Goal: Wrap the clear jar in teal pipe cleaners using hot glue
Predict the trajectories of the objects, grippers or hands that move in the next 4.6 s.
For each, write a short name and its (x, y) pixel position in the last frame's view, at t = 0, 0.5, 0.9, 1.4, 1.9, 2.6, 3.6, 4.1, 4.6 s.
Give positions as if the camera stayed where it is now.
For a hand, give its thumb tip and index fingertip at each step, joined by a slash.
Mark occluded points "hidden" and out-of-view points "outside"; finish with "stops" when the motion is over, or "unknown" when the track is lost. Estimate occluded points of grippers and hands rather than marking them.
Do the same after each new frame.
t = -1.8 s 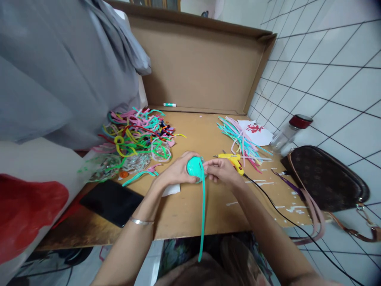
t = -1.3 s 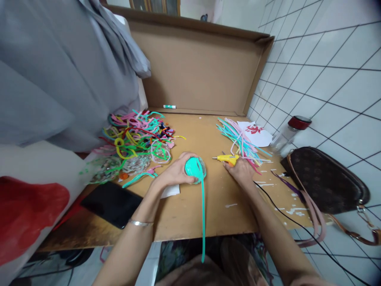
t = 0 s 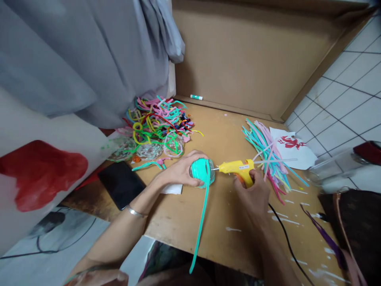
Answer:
long teal pipe cleaner: (202, 218) (201, 217) (199, 218) (196, 216) (199, 217) (200, 218) (200, 220) (213, 222) (213, 223)
yellow hot glue gun: (239, 168) (235, 167) (234, 169) (235, 168) (236, 169) (236, 169) (236, 169) (252, 171) (252, 177)
right hand: (236, 175)/(244, 173) (230, 175)/(237, 173) (230, 176)/(238, 175) (232, 176)/(241, 174) (233, 176)/(242, 176) (234, 176)/(243, 177) (232, 177)/(242, 176) (246, 176)/(254, 179) (250, 180)/(256, 182)

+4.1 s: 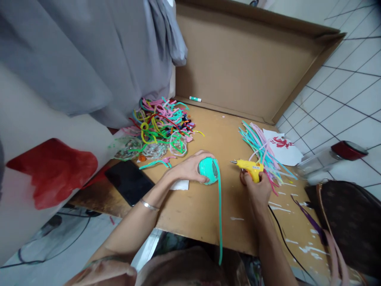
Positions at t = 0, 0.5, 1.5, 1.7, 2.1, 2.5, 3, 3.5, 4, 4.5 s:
long teal pipe cleaner: (220, 212) (221, 213) (226, 214) stops
left hand: (207, 182)/(215, 160) (207, 182)/(214, 161) (206, 182)/(215, 160) (206, 181)/(216, 160) (206, 182)/(215, 161) (206, 182)/(215, 160) (210, 165)/(215, 161) stops
right hand: (246, 172)/(252, 175) (248, 176)/(254, 177) (220, 173)/(214, 169) (220, 174)/(214, 169) (219, 174)/(212, 168) (219, 175)/(211, 168) (216, 177)/(209, 169) (216, 177)/(209, 169) (217, 176)/(209, 169) (217, 175)/(210, 175)

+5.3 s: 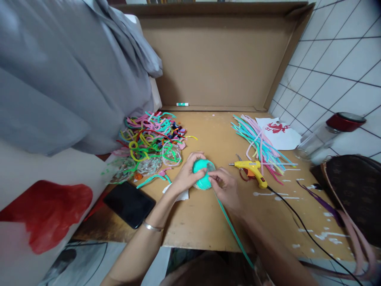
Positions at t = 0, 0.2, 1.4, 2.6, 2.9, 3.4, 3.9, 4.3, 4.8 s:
long teal pipe cleaner: (228, 219) (228, 220) (227, 219) (224, 218) (224, 217) (224, 217) (210, 223) (199, 226) (201, 231)
left hand: (206, 170)/(205, 161) (207, 169)/(205, 163) (212, 192)/(208, 167) (211, 190)/(209, 170) (211, 190)/(210, 170) (211, 196)/(210, 169) (203, 185)/(201, 164) (199, 184)/(202, 165) (203, 191)/(207, 169)
right hand: (211, 178)/(206, 179) (211, 177)/(207, 178) (212, 176)/(208, 176) (218, 170)/(208, 161) (218, 171)/(207, 166) (220, 178)/(211, 165) (210, 184)/(210, 165) (208, 186)/(210, 166) (207, 188)/(208, 165)

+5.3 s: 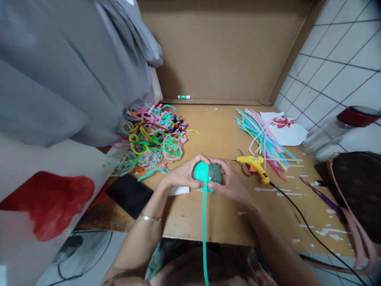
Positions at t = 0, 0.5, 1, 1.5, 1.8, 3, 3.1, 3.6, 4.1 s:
long teal pipe cleaner: (204, 227) (199, 227) (198, 226) (193, 229) (198, 230) (250, 226) (249, 229) (238, 226) (240, 224)
left hand: (201, 187)/(208, 166) (202, 186)/(208, 166) (210, 193)/(209, 165) (213, 191)/(210, 167) (213, 189)/(210, 166) (208, 190)/(209, 168) stops
right hand: (209, 183)/(210, 162) (207, 184)/(210, 162) (207, 184)/(212, 163) (209, 178)/(212, 164) (213, 180)/(213, 168) (212, 183)/(203, 181) stops

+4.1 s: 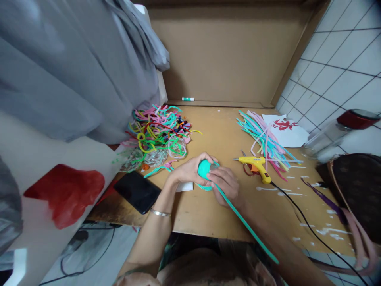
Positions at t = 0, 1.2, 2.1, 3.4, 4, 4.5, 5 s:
long teal pipe cleaner: (242, 218) (248, 223) (247, 219) (235, 223) (220, 212) (221, 216) (220, 216)
left hand: (210, 188)/(212, 166) (211, 188)/(212, 165) (211, 188)/(212, 165) (210, 179)/(212, 165) stops
right hand: (214, 183)/(206, 177) (214, 184)/(206, 177) (214, 184)/(209, 181) (217, 187)/(205, 180) (224, 168)/(211, 161) stops

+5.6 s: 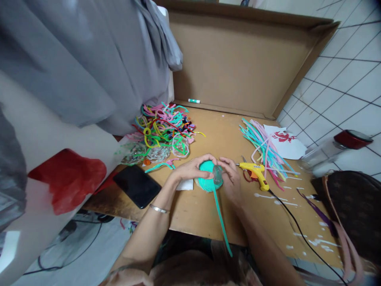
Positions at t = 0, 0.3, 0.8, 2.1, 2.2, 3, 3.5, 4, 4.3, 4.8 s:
long teal pipe cleaner: (220, 216) (221, 215) (222, 219) (162, 205) (172, 221) (185, 220) (178, 220) (180, 224) (186, 225) (185, 223)
yellow hot glue gun: (255, 170) (255, 170) (255, 170) (255, 170) (255, 170) (256, 168) (244, 160) (240, 163) stops
left hand: (213, 178)/(216, 166) (213, 177)/(214, 166) (215, 188)/(215, 165) (209, 172)/(214, 167) (213, 178)/(213, 166) (215, 182)/(212, 164) stops
right hand: (224, 173)/(214, 164) (226, 170)/(218, 164) (224, 192)/(223, 178) (196, 188)/(187, 180) (201, 194)/(190, 186) (254, 172)/(262, 173) (242, 166)/(249, 159) (240, 169)/(245, 161) stops

